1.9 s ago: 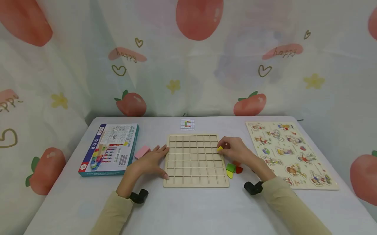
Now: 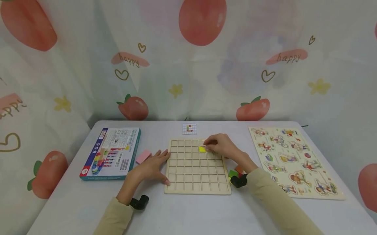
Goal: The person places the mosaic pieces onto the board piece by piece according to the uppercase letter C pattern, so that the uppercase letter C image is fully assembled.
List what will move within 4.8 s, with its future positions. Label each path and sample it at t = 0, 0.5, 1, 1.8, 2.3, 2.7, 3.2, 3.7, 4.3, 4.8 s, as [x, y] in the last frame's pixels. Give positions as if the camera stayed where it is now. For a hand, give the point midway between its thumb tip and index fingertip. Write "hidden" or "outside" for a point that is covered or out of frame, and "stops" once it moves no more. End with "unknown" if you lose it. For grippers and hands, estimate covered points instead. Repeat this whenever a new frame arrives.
red square piece: hidden [227, 155] [227, 155] [227, 154] [221, 152] [210, 148] [198, 148] [195, 148] stops
right hand: [212, 145] [226, 149] [236, 158] [233, 153] [227, 149] [217, 147] [206, 146] [203, 148] [211, 148] [223, 155]

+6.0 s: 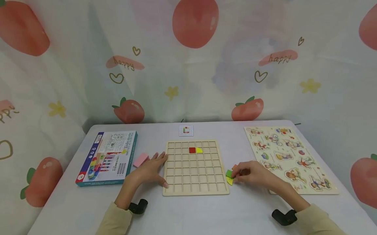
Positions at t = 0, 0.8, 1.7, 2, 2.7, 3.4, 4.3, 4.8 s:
yellow quarter-circle piece: [230, 181] [230, 180] [232, 179] [234, 181] [235, 180] [213, 160] [188, 149] [185, 151]
right hand: [239, 178] [234, 180] [237, 179] [239, 182] [237, 181] [219, 159] [195, 147] [191, 149]

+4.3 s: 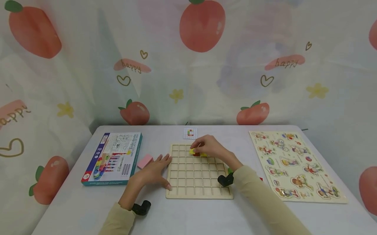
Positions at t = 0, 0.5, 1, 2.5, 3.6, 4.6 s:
green square piece: [232, 172] [232, 172] [232, 172] [232, 172] [229, 169] [200, 157]
right hand: [199, 150] [195, 152] [199, 150] [237, 167] [234, 165] [208, 157]

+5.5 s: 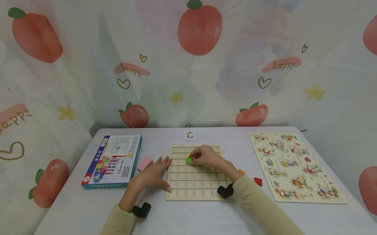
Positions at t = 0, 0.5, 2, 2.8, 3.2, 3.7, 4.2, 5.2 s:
green square piece: [235, 177] [235, 177] [235, 177] [235, 177] [226, 171] [213, 167] [202, 166] [189, 168]
right hand: [196, 160] [201, 160] [239, 174] [239, 172] [232, 167] [221, 165] [210, 165] [197, 168]

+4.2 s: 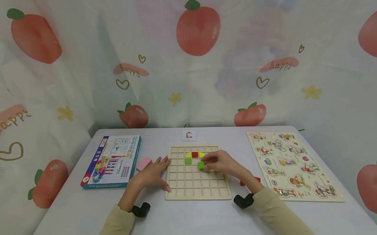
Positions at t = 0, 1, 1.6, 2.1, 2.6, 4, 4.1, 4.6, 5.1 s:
green square piece: [201, 166] [188, 168] stops
red quarter-circle piece: [243, 183] [243, 183] [243, 183] [243, 183] [243, 183] [240, 182] [238, 180] [225, 172] [210, 171]
right hand: [209, 164] [196, 167] [204, 167] [221, 169] [237, 174] [245, 179] [244, 178] [230, 174] [216, 171]

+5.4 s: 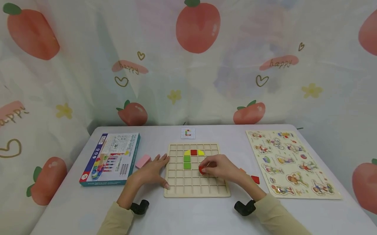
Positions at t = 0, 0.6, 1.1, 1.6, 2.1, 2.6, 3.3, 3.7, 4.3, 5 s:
red quarter-circle piece: [202, 169] [191, 169] [187, 173] stops
orange square piece: [242, 171] [242, 171] [242, 171] [242, 171] [242, 171] [242, 171] [241, 172] [242, 172] [229, 170] [210, 169]
right hand: [208, 169] [197, 168] [194, 171] [195, 171] [212, 171] [233, 171] [246, 169] [246, 169] [236, 166] [218, 167]

